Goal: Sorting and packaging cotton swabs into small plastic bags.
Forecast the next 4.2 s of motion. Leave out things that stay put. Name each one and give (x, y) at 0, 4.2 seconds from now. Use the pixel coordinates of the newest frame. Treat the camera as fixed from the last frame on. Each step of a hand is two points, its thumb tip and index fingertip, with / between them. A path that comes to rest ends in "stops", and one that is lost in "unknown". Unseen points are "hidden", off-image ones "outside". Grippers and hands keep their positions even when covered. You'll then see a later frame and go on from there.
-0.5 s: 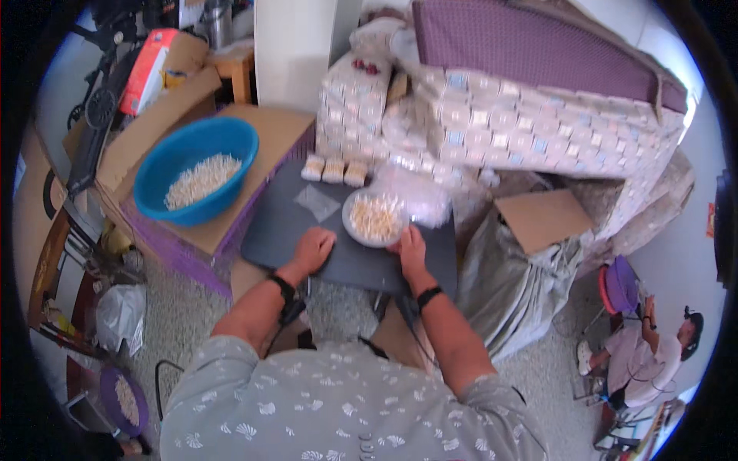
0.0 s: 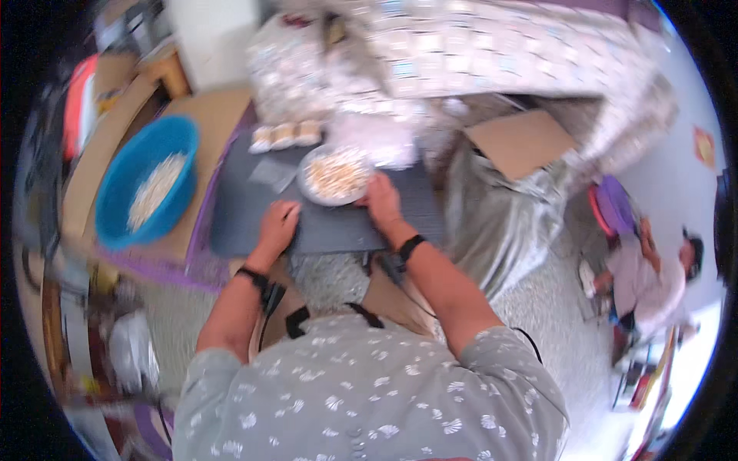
left hand: (295, 211)/(295, 207) (148, 165)/(147, 126)
right hand: (369, 179)/(364, 175) (419, 121)/(406, 97)

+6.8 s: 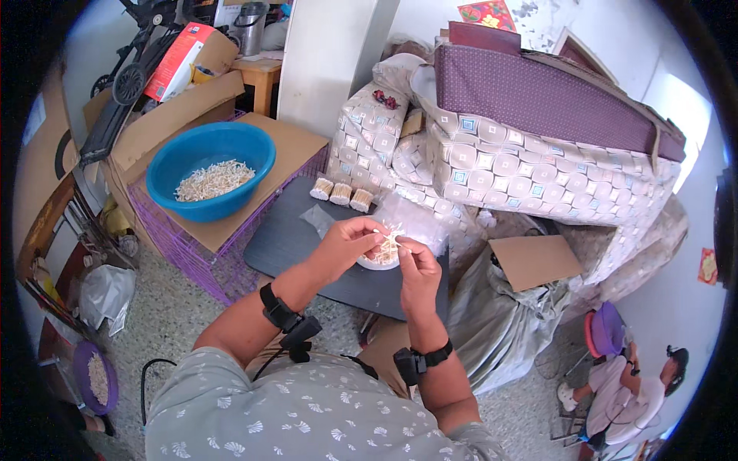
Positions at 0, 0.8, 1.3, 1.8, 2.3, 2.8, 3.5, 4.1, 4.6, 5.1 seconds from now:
cotton swab: (389, 239) (386, 253) (375, 251) (371, 250) (377, 256) (372, 254) (369, 252) (383, 262) (377, 264) (347, 253)
left hand: (380, 237)/(387, 236) (378, 271)/(381, 275) (368, 241)/(375, 242) (368, 251)/(373, 250) (369, 263)/(373, 264) (369, 252)/(376, 251) (366, 251)/(373, 250) (367, 259)/(372, 262) (371, 276)/(375, 281) (354, 261)/(359, 264)
right hand: (401, 249)/(400, 244) (386, 259)/(387, 255) (374, 259)/(376, 261) (369, 262)/(371, 263) (378, 259)/(382, 258) (371, 261)/(376, 264) (371, 265)/(374, 262) (381, 264)/(385, 262) (376, 268)/(379, 259) (388, 266)/(388, 258)

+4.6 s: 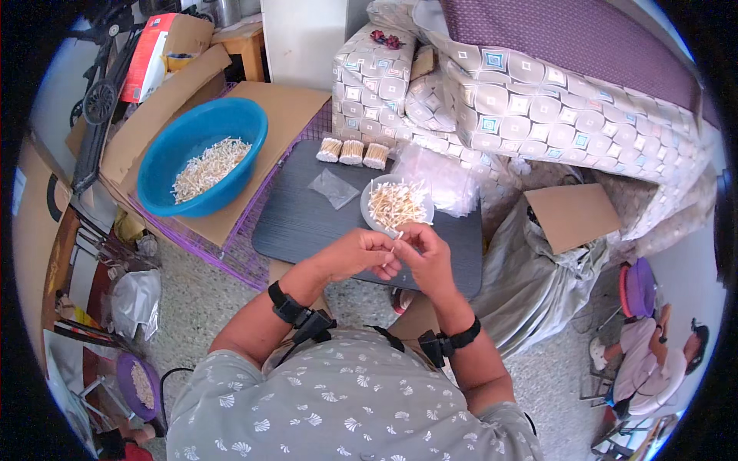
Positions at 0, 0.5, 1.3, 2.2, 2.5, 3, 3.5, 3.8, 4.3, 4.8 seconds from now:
cotton swab: (398, 239) (364, 225) (369, 227) (362, 217) (356, 222) (359, 229) (361, 233) (362, 236) (371, 246) (369, 238)
cotton swab: hidden hidden (432, 225) (416, 227) (395, 232) (392, 242) (397, 243) (404, 245) (394, 248) (391, 247)
left hand: (392, 254)/(397, 258) (373, 233)/(379, 236) (378, 232)/(376, 232) (383, 226)/(390, 220) (382, 230)/(389, 222) (384, 237)/(388, 232) (388, 241)/(391, 236) (387, 245)/(391, 241) (389, 261)/(388, 257) (389, 248)/(394, 245)
right hand: (397, 244)/(399, 233) (412, 237)/(411, 227) (428, 231)/(434, 220) (428, 234)/(429, 231) (408, 242)/(408, 239) (399, 253)/(397, 252) (401, 252)/(402, 251) (405, 250)/(405, 247) (394, 257)/(396, 253) (390, 260)/(395, 258)

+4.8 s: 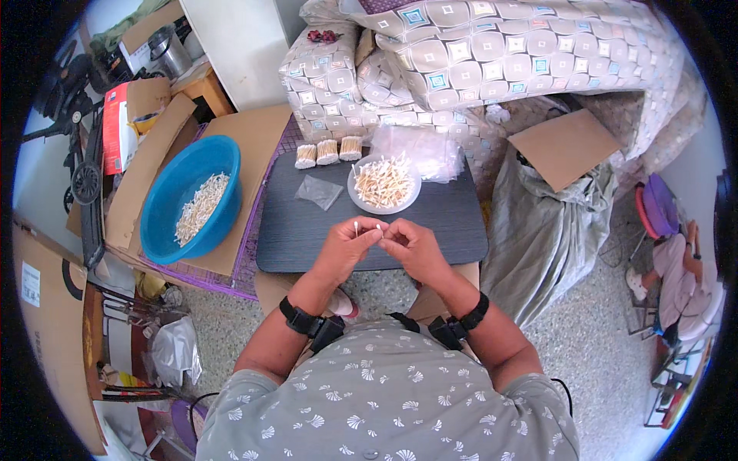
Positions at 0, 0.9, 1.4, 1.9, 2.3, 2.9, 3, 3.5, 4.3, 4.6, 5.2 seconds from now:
cotton swab: (356, 228) (368, 224) (344, 212) (346, 218) (341, 211) (353, 210) (354, 212) (350, 215) (354, 218) (348, 215) hidden
cotton swab: hidden hidden hidden (396, 191) (412, 189) (383, 214) (381, 217) (386, 216) (378, 221) (378, 223) (363, 230)
left hand: (378, 232)/(382, 228) (377, 229)/(385, 238) (351, 215)/(360, 220) (349, 221)/(353, 220) (351, 213)/(358, 213) (374, 213)/(377, 207) (375, 215)/(378, 210) (372, 218)/(376, 217) (377, 223)/(381, 220) (371, 219)/(375, 217) (361, 213)/(370, 224)
right hand: (383, 243)/(388, 240) (379, 246)/(385, 236) (401, 220)/(404, 213) (399, 195)/(400, 188) (413, 194)/(416, 191) (394, 223)/(391, 222) (391, 225)/(388, 225) (394, 220)/(396, 220) (382, 234)/(389, 233) (385, 237)/(389, 233) (390, 231)/(395, 229)

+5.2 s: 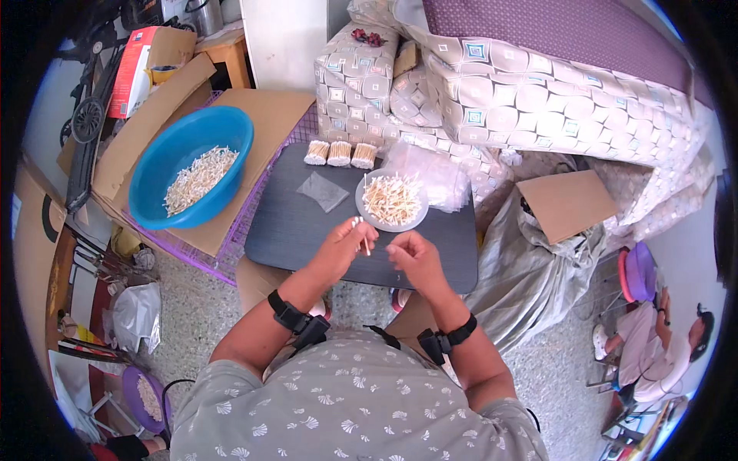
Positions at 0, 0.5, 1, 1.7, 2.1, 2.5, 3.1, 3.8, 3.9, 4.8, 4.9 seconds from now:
cotton swab: hidden (410, 211) (419, 205) (389, 227) (381, 235) (394, 239) (384, 259) (381, 252) (382, 251) hidden hidden
left hand: (367, 226)/(374, 238) (349, 216)/(362, 219) (358, 224)/(370, 228) (375, 227)/(378, 222) (376, 235)/(380, 229) (377, 238)/(380, 235) (382, 241)/(386, 238) (387, 254)/(388, 260) (386, 254)/(388, 261) (356, 222)/(367, 227) (356, 222)/(366, 227)
right hand: (390, 249)/(395, 248) (413, 217)/(417, 211) (422, 210)/(424, 210) (405, 232)/(400, 230) (392, 244)/(388, 242) (397, 245)/(399, 241) (384, 255)/(385, 258) (381, 271)/(386, 273) (381, 272)/(386, 274) (387, 202)/(388, 193) (386, 202)/(386, 195)

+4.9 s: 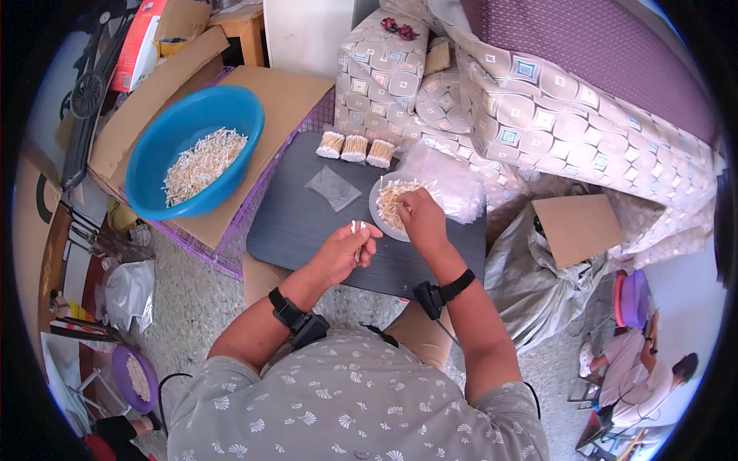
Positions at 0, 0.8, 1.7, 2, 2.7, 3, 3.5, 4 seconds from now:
cotton swab: (398, 202) (403, 243) (412, 252) (407, 254) (392, 248) (377, 257) hidden hidden
left hand: (368, 229)/(378, 235) (393, 240)/(398, 233) (394, 255)/(396, 255) (395, 257)/(393, 257) (400, 254)/(399, 259) (379, 237)/(382, 252) (337, 205)/(344, 207) (339, 230)/(339, 228)
right hand: (400, 208)/(401, 201) (414, 254)/(411, 250) (413, 256)/(415, 254) (404, 260)/(405, 259) (388, 267)/(399, 261) (387, 267)/(392, 264) (412, 231)/(412, 230) (415, 195)/(413, 185)

